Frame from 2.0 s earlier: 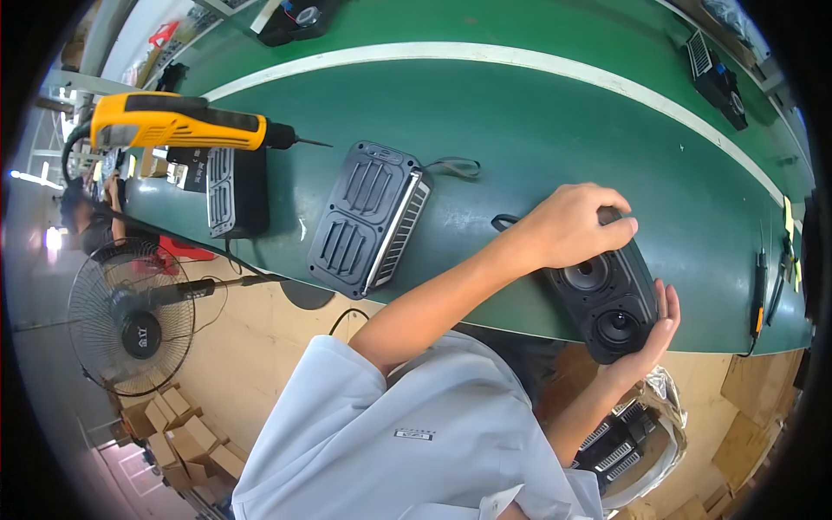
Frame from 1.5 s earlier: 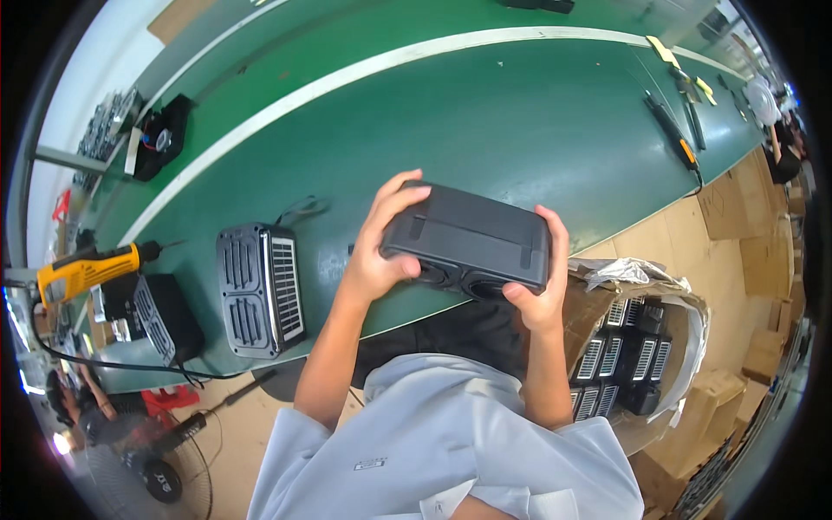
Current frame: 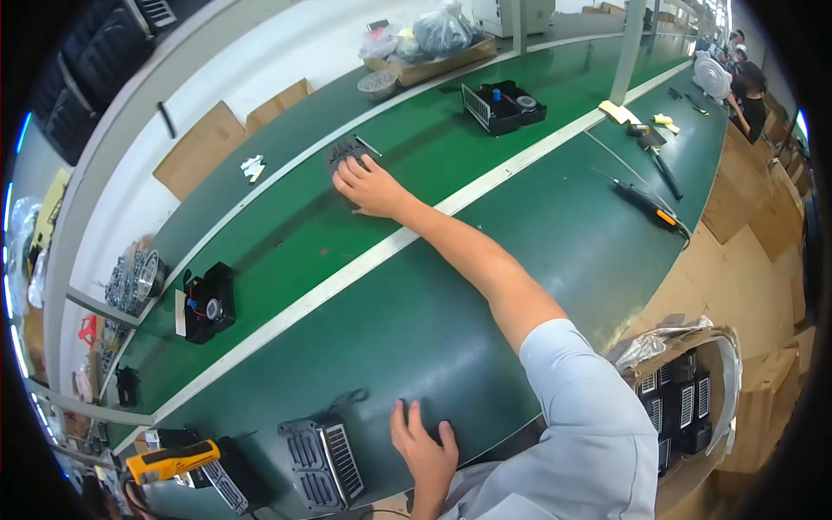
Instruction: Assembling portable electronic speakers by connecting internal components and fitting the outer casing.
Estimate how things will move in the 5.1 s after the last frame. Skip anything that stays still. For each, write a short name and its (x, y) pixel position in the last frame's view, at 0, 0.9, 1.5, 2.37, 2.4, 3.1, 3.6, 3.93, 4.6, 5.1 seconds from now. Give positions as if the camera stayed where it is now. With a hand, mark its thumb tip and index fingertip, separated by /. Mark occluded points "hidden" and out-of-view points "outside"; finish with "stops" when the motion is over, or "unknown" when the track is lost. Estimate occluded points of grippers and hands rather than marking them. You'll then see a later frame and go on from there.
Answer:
black portable speaker: (350, 164) (403, 204) stops
black portable speaker: (503, 108) (512, 99) (523, 312) (477, 368) (475, 368) (507, 400) (492, 416) (487, 419) stops
left hand: (448, 425)/(418, 403) (458, 430)/(433, 405) (414, 400)/(403, 384) (430, 326)/(423, 315) (429, 323)/(422, 311) (444, 411)/(463, 401) (446, 408)/(454, 401) (490, 446)/(467, 438) (484, 441)/(463, 428) (486, 439)/(456, 428)
right hand: (358, 208)/(337, 176) (525, 97)/(528, 92) (551, 308)/(531, 294) (554, 296)/(520, 296) (555, 287)/(507, 299) (533, 374)/(504, 327) (522, 431)/(508, 356) (525, 441)/(497, 373) (522, 450)/(490, 391) (520, 449)/(480, 403)

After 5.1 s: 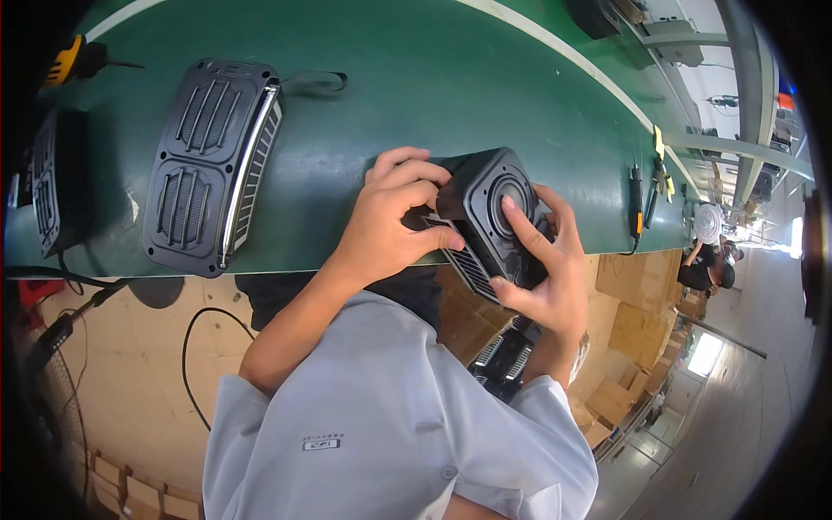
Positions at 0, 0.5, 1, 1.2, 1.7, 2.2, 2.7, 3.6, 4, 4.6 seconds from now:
black portable speaker: (485, 226) (480, 219) (492, 224) (491, 219) (480, 200) (495, 204) (484, 201) (457, 230) (453, 240) (458, 234)
left hand: (459, 251)/(428, 216) (432, 216)/(431, 181) (440, 192)/(424, 188) (437, 184)/(425, 185) (456, 142)/(443, 152) (510, 137)/(479, 150) (483, 170)/(468, 147) (433, 246)/(425, 191) (427, 263)/(409, 191) (429, 264)/(381, 140)
right hand: (495, 286)/(503, 202) (481, 278)/(492, 206) (464, 237)/(474, 150) (472, 225)/(477, 154) (462, 232)/(476, 145) (553, 214)/(538, 199) (564, 215)/(539, 184) (530, 286)/(524, 209) (506, 307)/(518, 224) (520, 295)/(530, 197)

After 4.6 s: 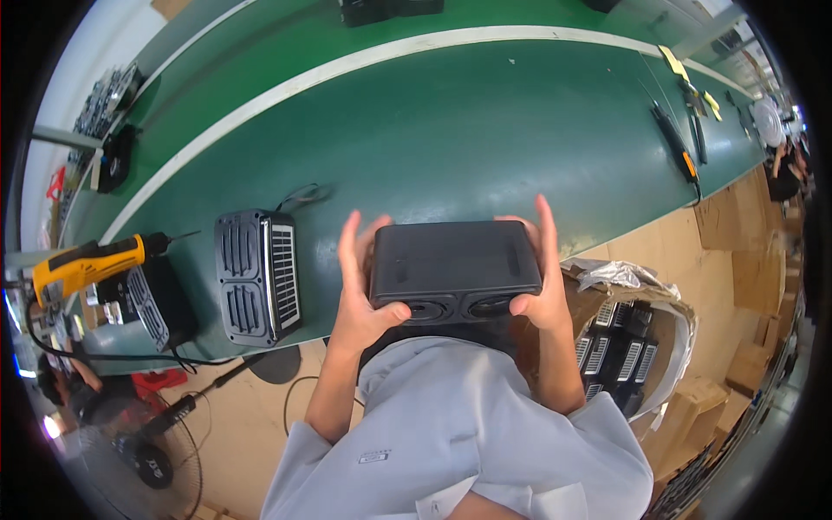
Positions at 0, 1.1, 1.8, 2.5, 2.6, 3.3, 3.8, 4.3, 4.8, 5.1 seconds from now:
black portable speaker: (455, 270) (337, 240) (332, 284) (352, 264) (342, 260) outside outside stops
black portable speaker: (390, 9) (390, 9) (390, 9) (390, 9) (390, 9) (390, 9) outside outside (439, 245) (432, 245)
left hand: (400, 310)/(361, 220) (340, 294)/(327, 218) (332, 366)/(275, 243) (375, 316)/(326, 242) (377, 318)/(316, 220) (367, 279)/(346, 248) (372, 277)/(356, 254) (366, 272)/(355, 253) (331, 275)/(330, 264) (348, 277)/(340, 268)
right hand: (517, 312)/(527, 204) (372, 314)/(367, 198) (385, 332)/(365, 228) (396, 329)/(378, 206) (378, 317)/(373, 203) (308, 39)/outside outside outside (454, 260)/(454, 247) (442, 255)/(429, 226)

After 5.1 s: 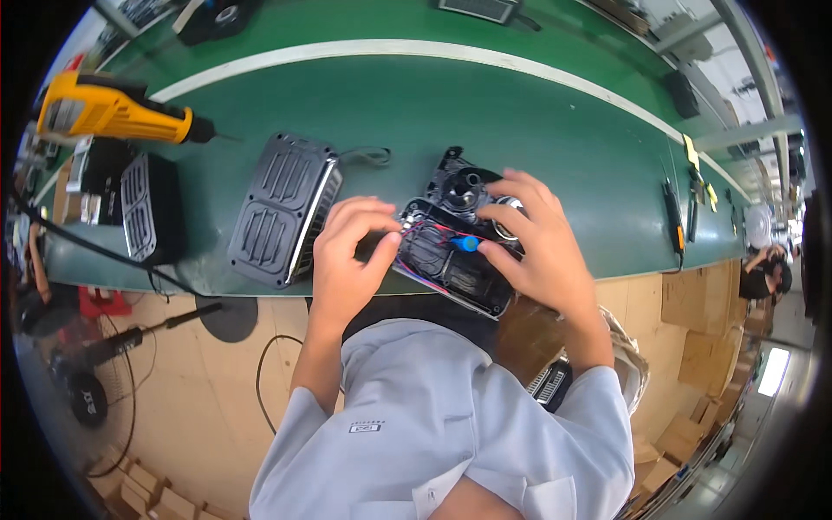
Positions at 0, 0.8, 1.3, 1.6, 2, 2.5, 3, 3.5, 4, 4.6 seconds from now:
black portable speaker: (462, 237) (461, 237) (463, 237) (464, 236) (464, 238) (467, 234) (472, 229) (480, 223) (489, 236) (476, 241)
left hand: (394, 238)/(392, 227) (419, 212)/(421, 197) (427, 211)/(421, 195) (427, 213)/(422, 200) (423, 219)/(421, 201) (437, 147)/(425, 139) (455, 142)/(458, 125) (418, 215)/(408, 189) (447, 254)/(448, 233) (455, 284)/(422, 239)
right hand: (490, 243)/(490, 214) (437, 220)/(447, 216) (441, 227)/(446, 219) (453, 242)/(437, 221) (453, 248)/(436, 225) (544, 222)/(544, 197) (548, 169)/(510, 168) (570, 188)/(528, 152) (532, 250)/(525, 178) (499, 283)/(484, 208)

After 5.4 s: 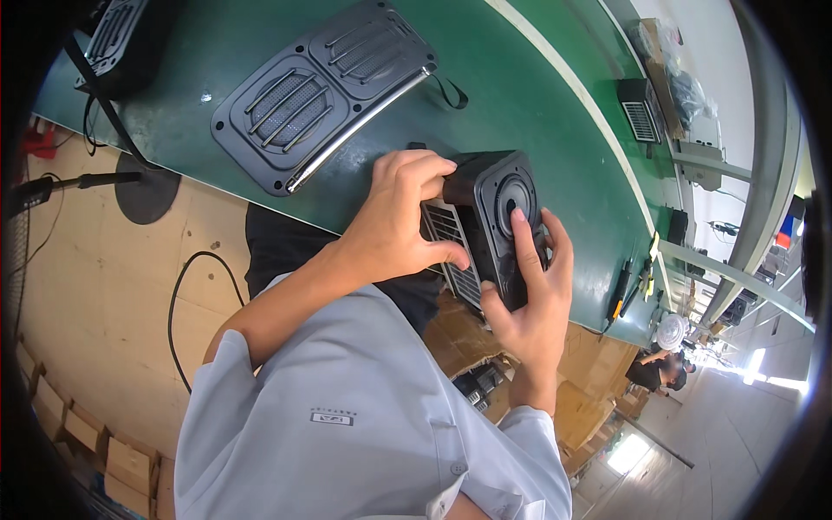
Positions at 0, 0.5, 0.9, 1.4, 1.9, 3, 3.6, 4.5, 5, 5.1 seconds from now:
black portable speaker: (481, 231) (486, 226) (491, 224) (492, 223) (492, 223) (485, 211) (481, 208) (504, 235) stops
left hand: (468, 270)/(448, 166) (469, 253)/(448, 162) (470, 251)/(455, 157) (470, 251)/(461, 157) (473, 244)/(461, 156) (433, 187)/(433, 179) (429, 189)/(435, 175) (562, 159)/(551, 139) (529, 174)/(517, 179) (518, 168)/(505, 168)
right hand: (495, 288)/(516, 214) (467, 295)/(517, 213) (475, 290)/(517, 211) (475, 290)/(518, 208) (464, 290)/(519, 215) (457, 234)/(487, 168) (452, 242)/(484, 169) (612, 279)/(609, 228) (556, 290)/(560, 248) (560, 274)/(563, 237)

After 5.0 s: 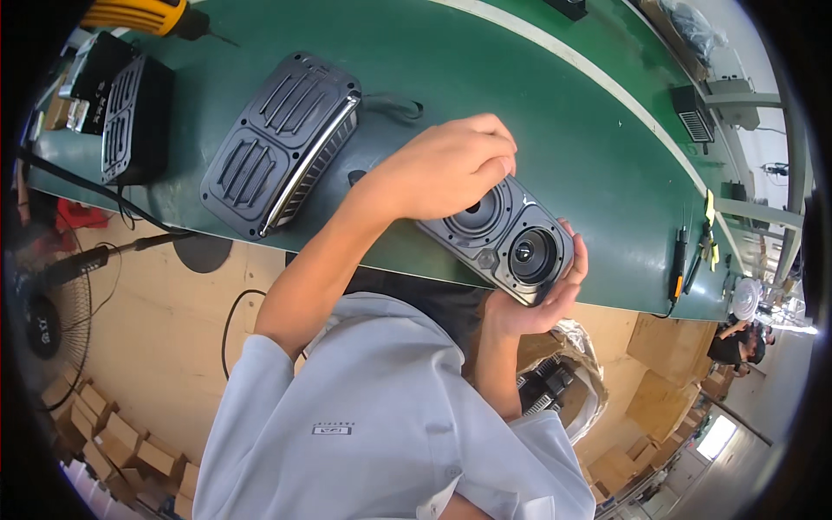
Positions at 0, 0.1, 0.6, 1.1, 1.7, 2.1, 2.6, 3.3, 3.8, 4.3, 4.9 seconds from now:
black portable speaker: (498, 234) (499, 231) (488, 234) (480, 261) (527, 224) outside outside outside stops
black portable speaker: (567, 6) (567, 6) (567, 6) (567, 6) (567, 6) (567, 6) (567, 6) (596, 18) (614, 26) (503, 217) (492, 209)
left hand: (507, 161)/(503, 169) (493, 158)/(487, 161) (454, 190)/(418, 137) (422, 295)/(396, 172) (417, 227)/(425, 169) (450, 204)/(435, 151) (440, 231)/(438, 183) (428, 229)/(432, 194) (436, 223)/(439, 188) (392, 151)/(394, 129) (507, 146)/(484, 139)
right hand: (579, 281)/(581, 232) (578, 262)/(581, 219) (550, 264)/(549, 199) (488, 318)/(536, 221) (521, 272)/(539, 193) (480, 25)/outside outside (600, 18)/(612, 20) (623, 34)/(626, 33) (539, 224)/(544, 208) (593, 226)/(602, 206)

